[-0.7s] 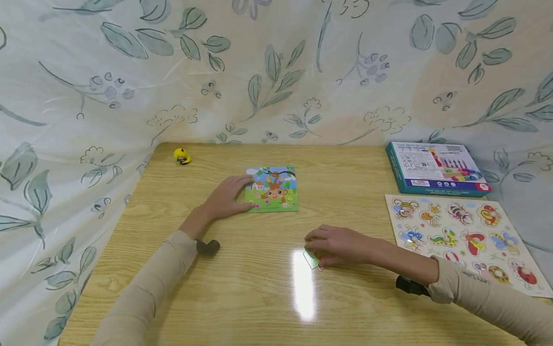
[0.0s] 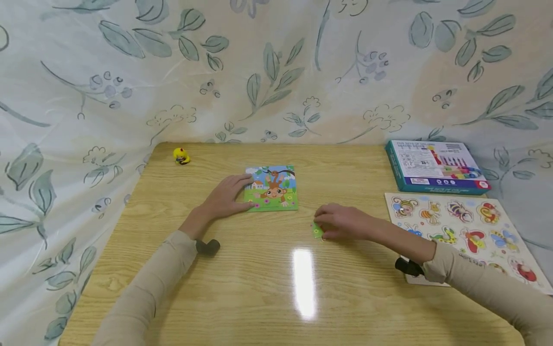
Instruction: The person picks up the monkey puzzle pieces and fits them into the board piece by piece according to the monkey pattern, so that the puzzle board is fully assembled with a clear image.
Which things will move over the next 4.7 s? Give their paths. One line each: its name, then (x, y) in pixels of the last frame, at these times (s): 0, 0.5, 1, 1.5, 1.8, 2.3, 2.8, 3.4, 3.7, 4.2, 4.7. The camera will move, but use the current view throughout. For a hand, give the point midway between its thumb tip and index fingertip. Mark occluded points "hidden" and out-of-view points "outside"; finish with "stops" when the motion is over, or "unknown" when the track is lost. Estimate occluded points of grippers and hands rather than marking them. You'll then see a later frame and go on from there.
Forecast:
green monkey puzzle piece: (317, 231) (319, 224) (319, 216) (310, 204) (303, 192) (291, 194) (288, 196) (288, 196) (285, 195) stops
right hand: (321, 235) (323, 226) (323, 216) (320, 206) (307, 192) (294, 196) (289, 200) (292, 201) (288, 202) stops

